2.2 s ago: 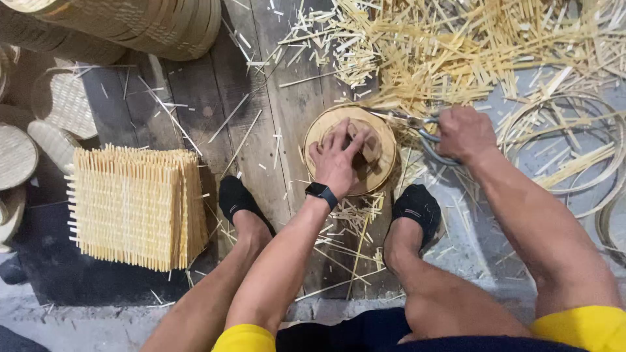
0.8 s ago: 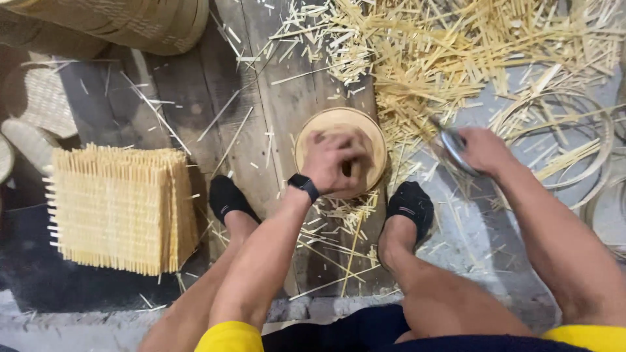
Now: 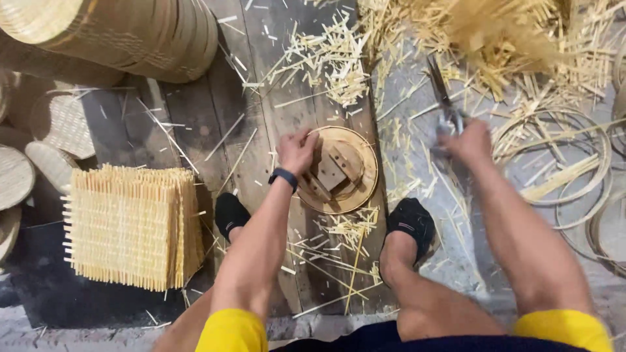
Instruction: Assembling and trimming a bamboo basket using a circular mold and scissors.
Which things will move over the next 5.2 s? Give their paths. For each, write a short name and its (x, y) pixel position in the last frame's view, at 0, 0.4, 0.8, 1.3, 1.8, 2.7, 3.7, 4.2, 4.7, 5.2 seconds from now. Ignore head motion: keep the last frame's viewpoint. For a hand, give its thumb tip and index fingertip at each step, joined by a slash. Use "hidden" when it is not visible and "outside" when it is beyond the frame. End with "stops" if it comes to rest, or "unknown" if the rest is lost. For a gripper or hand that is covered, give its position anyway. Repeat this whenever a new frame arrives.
metal scissors with grey loop handles: (445, 106) (431, 129) (431, 129) (431, 129) (431, 129) (431, 129) (431, 129) hidden hidden hidden
round wooden mold with handle: (335, 170) (353, 177) (351, 173) (350, 169) (346, 175) (354, 178) (371, 172) (449, 148) (439, 157) (440, 154)
shallow round bamboo basket: (335, 171) (353, 177) (351, 174) (351, 171) (345, 176) (348, 182) (342, 185) (347, 181) (330, 187) (328, 190)
left hand: (317, 136)/(310, 135) (353, 134)/(348, 130) (309, 157)/(302, 158) (309, 181)/(318, 181) (332, 206)/(337, 204) (310, 175)/(315, 164) (290, 171)/(303, 172) (303, 174)/(302, 170) (287, 186)/(284, 181) (305, 155)/(302, 150)
right hand: (433, 137)/(453, 124) (388, 162)/(394, 164) (390, 178)/(388, 180) (389, 184)/(382, 190) (373, 198)/(368, 196) (345, 180)/(366, 155) (370, 200)/(386, 150) (444, 164)/(481, 131) (422, 166)/(435, 148) (334, 155)/(340, 140)

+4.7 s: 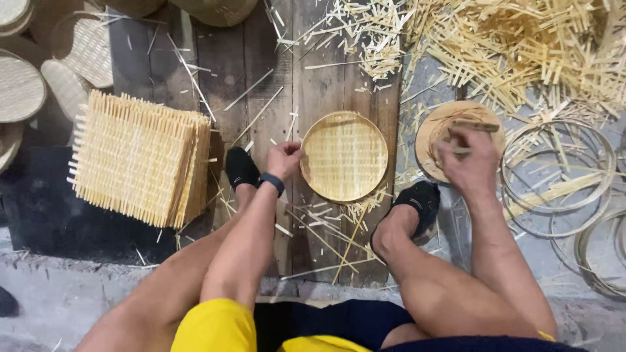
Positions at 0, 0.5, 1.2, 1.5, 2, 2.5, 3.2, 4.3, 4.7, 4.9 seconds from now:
left hand: (302, 148)/(299, 142) (327, 117)/(325, 112) (330, 120)/(333, 115) (336, 122)/(339, 124) (339, 119)/(340, 125) (340, 115)/(343, 110) (338, 115)/(334, 109) (347, 114)/(346, 113) stops
right hand: (446, 144)/(462, 128) (359, 121)/(366, 107) (361, 117)/(359, 117) (361, 118)/(358, 95) (362, 119)/(354, 121) (361, 119)/(352, 123) (364, 115)/(357, 112) (376, 119)/(379, 121) (371, 124)/(381, 130) (376, 125)/(382, 121)

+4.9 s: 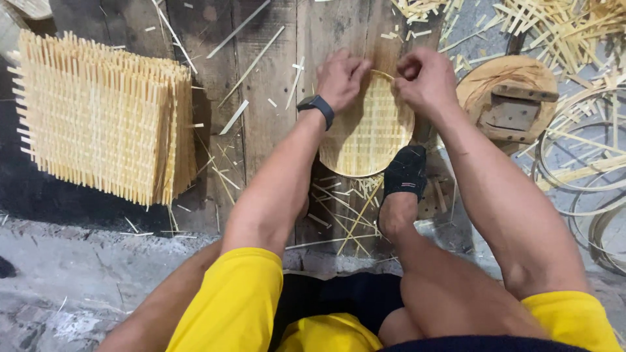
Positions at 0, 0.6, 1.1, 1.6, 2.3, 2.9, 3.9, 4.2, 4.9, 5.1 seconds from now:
round wooden mold with handle: (506, 104) (506, 104) (506, 104) (506, 104) (506, 104) (506, 104) (506, 104) (506, 104) (506, 104) (523, 95)
shallow round bamboo basket: (366, 124) (371, 119) (376, 122) (377, 125) (362, 108) (352, 98) outside hidden hidden hidden
left hand: (369, 62)/(366, 68) (368, 72)/(368, 62) (374, 75)/(371, 60) (367, 66)/(363, 56) (306, 89)/(303, 80) (297, 99)/(291, 91) outside outside outside unknown
right hand: (400, 83)/(409, 79) (386, 78)/(390, 76) (399, 82)/(398, 78) (394, 83)/(403, 81) (413, 100)/(418, 93) (417, 68)/(410, 68) (423, 148)/(424, 142) (419, 153)/(420, 145) (453, 133)/(482, 113) (493, 115)/(570, 94)

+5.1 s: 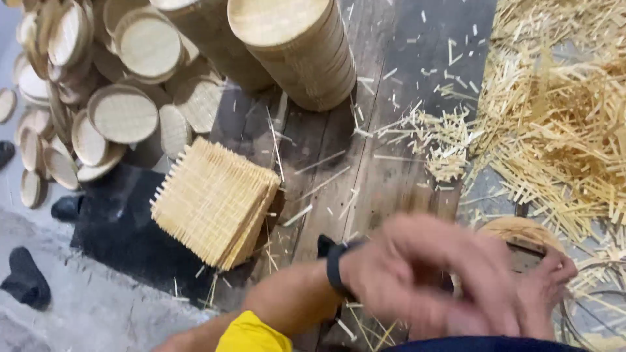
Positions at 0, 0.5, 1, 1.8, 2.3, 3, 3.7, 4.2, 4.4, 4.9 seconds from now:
round wooden mold with handle: (518, 252) (504, 250) (454, 212) (403, 211) (403, 211) (403, 211) hidden hidden hidden hidden
square woven bamboo mat: (210, 201) (210, 201) (210, 201) (210, 201) (220, 181) (223, 147) (405, 212) (409, 211) (412, 217) (412, 217)
thin bamboo hoop: (611, 309) (611, 309) (611, 309) (611, 309) (611, 309) (611, 309) (611, 309) (611, 309) (611, 309) outside
left hand: (452, 325)/(488, 316) outside/(455, 323) (449, 233)/(456, 216) (261, 207)/(225, 169) (249, 217)/(226, 193) (225, 148)/(227, 153) (356, 204)/(343, 190) (361, 208)/(347, 193) (356, 193)/(332, 173) (361, 187)/(341, 166)
right hand: (497, 261)/(551, 255) (500, 248)/(544, 237) (471, 225)/(462, 202) (450, 230)/(440, 239) (454, 235)/(445, 242) (458, 237)/(447, 241) (443, 234)/(444, 232) (549, 274)/(570, 275) (587, 342)/(602, 341) (597, 347)/(608, 347)

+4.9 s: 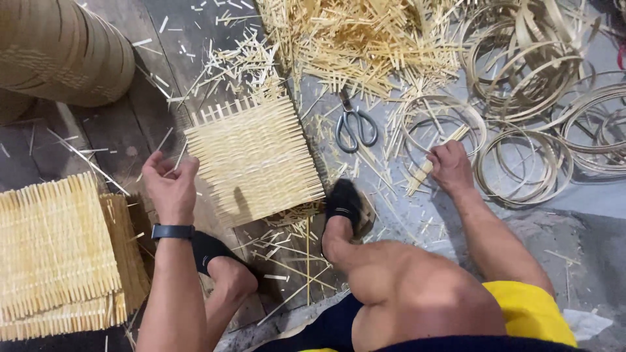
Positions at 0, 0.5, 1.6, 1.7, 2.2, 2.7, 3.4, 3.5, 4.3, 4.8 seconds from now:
square woven bamboo mat: (254, 159) (254, 159) (254, 159) (254, 159) (254, 159) (254, 159) (254, 159) (254, 159) (254, 159) (253, 136)
thin bamboo hoop: (442, 132) (392, 85) (334, 187) (319, 167) (292, 139) (266, 143) (272, 154) (272, 153) (277, 150) (273, 147)
left hand: (192, 159)/(160, 153) (252, 137)/(245, 120) (220, 129)/(253, 168) (223, 130)/(263, 161) (211, 131)/(223, 150) (194, 156)/(202, 150) (226, 171)/(219, 166) (226, 171)/(220, 167) (228, 168)/(222, 165) (238, 109)/(236, 107)
right hand: (429, 156)/(434, 151) (454, 118)/(436, 123) (255, 161)/(248, 162) (265, 154)/(269, 141) (327, 94)/(313, 115) (298, 130)/(303, 121) (299, 133)/(303, 127) (299, 133)/(303, 126) (304, 132)/(305, 128) (256, 198)/(244, 165)

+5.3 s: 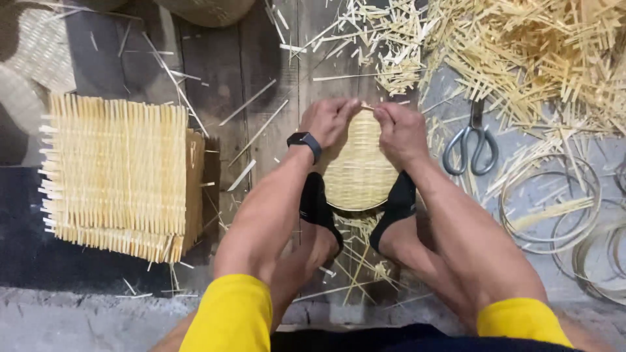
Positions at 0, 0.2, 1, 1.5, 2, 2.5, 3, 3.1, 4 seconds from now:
metal scissors with grey loop handles: (473, 132) (473, 132) (473, 119) (452, 143) (405, 164) (398, 162) (408, 158) (406, 150) (419, 145)
round wooden mold with handle: hidden hidden (365, 135) (379, 140) (362, 148) (354, 152) (354, 158) (355, 155) (369, 162)
square woven bamboo mat: (358, 159) (361, 159) (367, 137) (382, 140) (364, 148) (355, 153) (355, 159) (356, 158) (368, 163)
thin bamboo hoop: (358, 158) (361, 159) (366, 139) (380, 142) (363, 150) (355, 154) (355, 160) (355, 158) (369, 163)
left hand: (358, 102)/(355, 108) (350, 94)/(341, 107) (354, 184)/(369, 170) (385, 171)/(387, 108) (379, 172)/(369, 119) (369, 169)/(350, 124) (384, 164)/(360, 132) (383, 169)/(360, 132) (378, 191)/(377, 134)
right hand: (377, 110)/(377, 107) (381, 103)/(378, 114) (464, 166)/(477, 156) (451, 179)/(452, 169) (410, 179)/(413, 181) (401, 177)/(405, 184) (415, 179)/(444, 167) (418, 170)/(439, 161) (442, 158)/(452, 151)

